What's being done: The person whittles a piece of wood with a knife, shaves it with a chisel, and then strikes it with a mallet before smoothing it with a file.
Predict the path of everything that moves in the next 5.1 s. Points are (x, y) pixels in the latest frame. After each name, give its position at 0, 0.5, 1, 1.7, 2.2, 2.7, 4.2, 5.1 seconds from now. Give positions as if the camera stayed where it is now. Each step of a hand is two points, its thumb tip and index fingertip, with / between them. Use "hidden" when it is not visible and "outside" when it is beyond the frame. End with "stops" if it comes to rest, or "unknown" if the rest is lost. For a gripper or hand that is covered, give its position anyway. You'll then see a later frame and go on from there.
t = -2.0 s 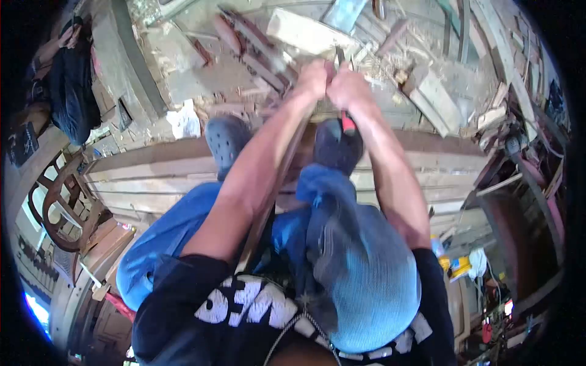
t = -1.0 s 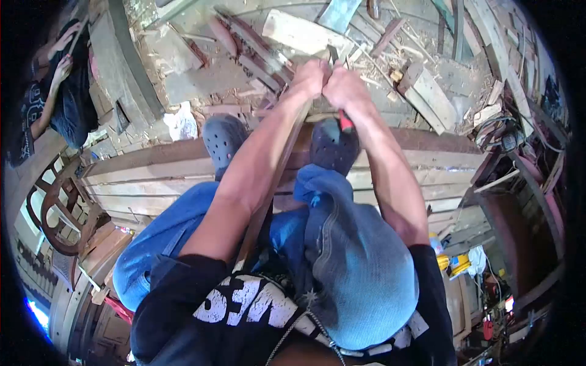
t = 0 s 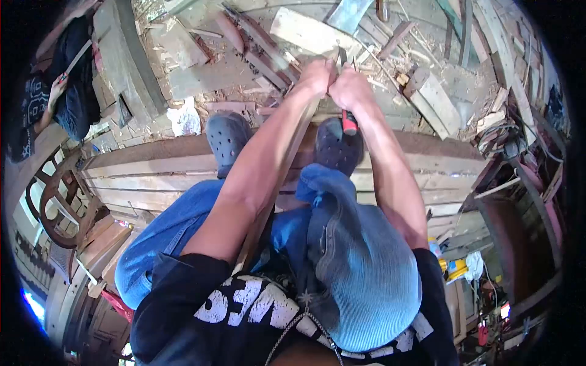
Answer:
chisel with red and black handle: (346, 93) (351, 101) (357, 98) (350, 95) (362, 104) (349, 102) (348, 95) (352, 106)
left hand: (330, 62)/(327, 75) (334, 63)/(331, 73) (333, 64)/(330, 75) (336, 63)/(332, 76) (335, 67)/(331, 71) (344, 72)/(329, 66) (339, 70)/(337, 80) (339, 74)/(332, 78)
right hand: (331, 76)/(346, 77) (344, 89)/(351, 77) (348, 90)/(353, 79) (341, 89)/(351, 73) (356, 93)/(362, 81) (342, 88)/(349, 82) (336, 81)/(350, 79) (348, 93)/(353, 82)

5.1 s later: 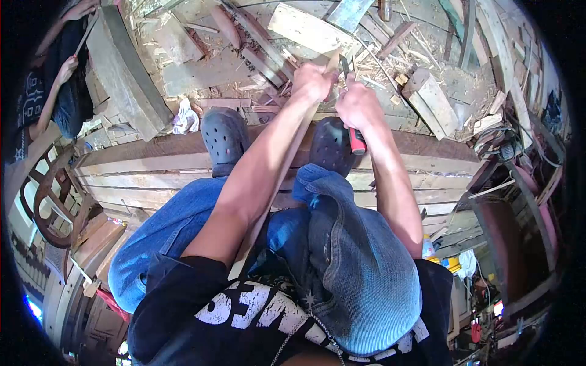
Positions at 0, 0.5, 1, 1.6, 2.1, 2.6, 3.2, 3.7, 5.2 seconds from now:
long tapered wooden stick: (286, 167) (288, 158) (287, 161) (285, 161) (284, 162) (284, 160) (282, 160) (284, 159) (391, 230)
chisel with red and black handle: (351, 106) (352, 98) (348, 101) (350, 101) (345, 93) (350, 101) (342, 94) (347, 99) (536, 113)
left hand: (338, 73)/(330, 76) (336, 72)/(333, 74) (336, 74)/(330, 74) (335, 74)/(328, 75) (337, 72)/(336, 76) (333, 68)/(332, 73) (332, 64)/(333, 73) (334, 72)/(330, 74) (422, 171)/(450, 173)
right hand: (347, 93)/(352, 82) (347, 87)/(355, 74) (344, 85)/(354, 79) (345, 92)/(358, 77) (334, 84)/(344, 77) (343, 86)/(349, 72) (322, 88)/(342, 76) (342, 86)/(348, 72) (517, 107)/(499, 60)

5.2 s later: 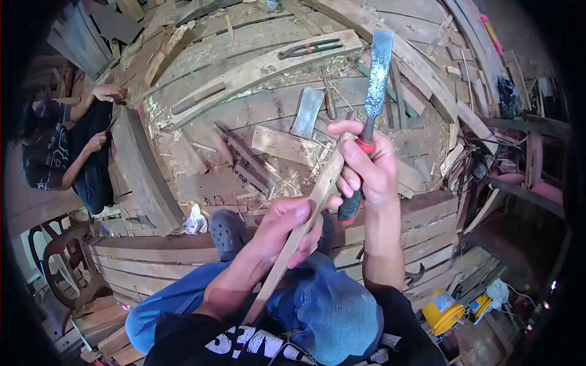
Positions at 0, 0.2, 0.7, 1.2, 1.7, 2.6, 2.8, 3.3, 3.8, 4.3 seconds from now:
long tapered wooden stick: (299, 233) (302, 240) (308, 228) (304, 243) (267, 236) (257, 233) (254, 234) (225, 233) (178, 244) (185, 240)
chisel with red and black handle: (368, 133) (376, 153) (370, 147) (344, 155) (275, 143) (267, 146) (266, 147) (241, 153) (196, 179) (212, 168)
left hand: (302, 200)/(338, 200) (302, 211)/(342, 208) (328, 223)/(333, 201) (337, 211)/(337, 196) (281, 175)/(287, 193) (270, 171)/(276, 189) (266, 172)/(273, 190) (223, 181)/(236, 195) (170, 208)/(179, 214) (172, 204)/(190, 209)
right hand: (343, 143)/(327, 128) (352, 156)/(334, 141) (350, 147)/(337, 145) (358, 145)/(346, 145) (296, 152)/(296, 143) (294, 155)/(296, 146) (295, 152)/(296, 144) (266, 133)/(268, 116) (234, 168)/(234, 157) (211, 105)/(204, 90)

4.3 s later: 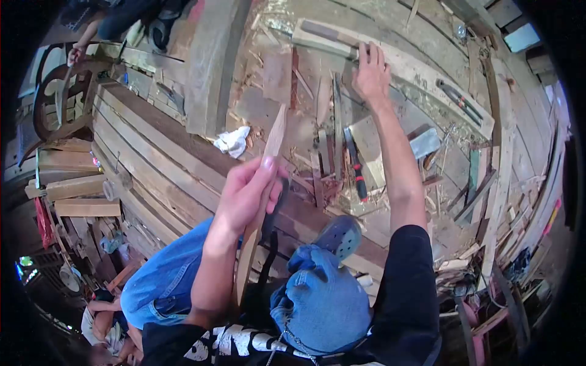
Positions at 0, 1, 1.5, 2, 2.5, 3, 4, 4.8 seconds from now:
long tapered wooden stick: (256, 212) (318, 360) (257, 358) (267, 343) (262, 337) (266, 339) (271, 339) (270, 344)
short wide sandpaper-covered wooden paddle: (337, 38) (511, 189) hidden hidden hidden (524, 272) (499, 316) (501, 327)
left hand: (269, 157)/(284, 176) outside/(446, 344) unknown
right hand: (359, 63)/(368, 44) (494, 244)/(497, 224) unknown

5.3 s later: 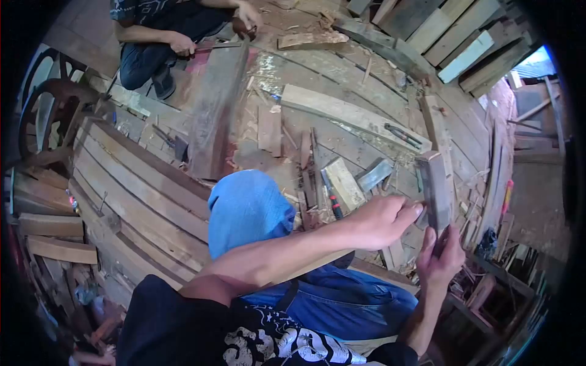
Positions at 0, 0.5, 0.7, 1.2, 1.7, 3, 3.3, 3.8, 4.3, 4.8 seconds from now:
long tapered wooden stick: (325, 259) (373, 234) (380, 220) (354, 224) (369, 225) (361, 225) (361, 230) (397, 243) (384, 240) (361, 228)
short wide sandpaper-covered wooden paddle: (438, 201) (461, 221) (437, 201) (354, 186) (355, 189) (355, 189) (355, 189) (355, 189) hidden hidden
long flat gray file: (429, 204) (429, 204) (429, 204) (429, 204) (429, 204) (429, 204) (429, 200) (438, 195) (461, 193) (439, 185)
left hand: (419, 207)/(403, 218) (405, 207)/(392, 226) (397, 201)/(385, 220) (372, 194)/(362, 211) (384, 201)/(369, 218) (370, 211)/(356, 230) (370, 217)/(360, 233) (423, 220)/(411, 232) (441, 197)/(431, 213) (428, 185)/(418, 203)
right hand: (438, 223)/(450, 217) (453, 208)/(457, 214) (427, 208)/(429, 215) (350, 194)/(353, 193) (368, 227)/(373, 229) (388, 207)/(397, 207) (413, 211)/(422, 217) (431, 216)/(424, 224) (450, 248)/(471, 229) (438, 240)/(456, 220)

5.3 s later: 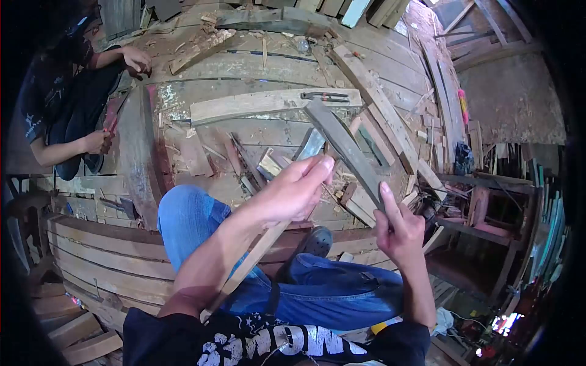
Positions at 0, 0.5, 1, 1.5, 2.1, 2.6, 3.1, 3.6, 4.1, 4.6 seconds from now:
long flat gray file: (350, 156) (372, 140) (371, 143) (351, 149) (369, 139) (336, 160) (381, 138) (349, 151) (342, 155) (360, 142)
left hand: (329, 159)/(330, 185) (327, 175)/(325, 186) (328, 176)/(323, 176) (325, 171)/(330, 180) (327, 178)/(326, 166) (326, 183)/(326, 166) (328, 181)/(329, 171) (326, 182)/(324, 186) (325, 181)/(315, 185) (325, 184)/(316, 184)
right hand: (380, 210)/(384, 184) (386, 201)/(395, 170) (383, 205)/(392, 183) (379, 196)/(385, 165) (385, 195)/(389, 170) (383, 193)/(387, 172) (398, 195)/(386, 189) (378, 195)/(373, 200) (372, 195)/(379, 190) (371, 199)/(379, 199)

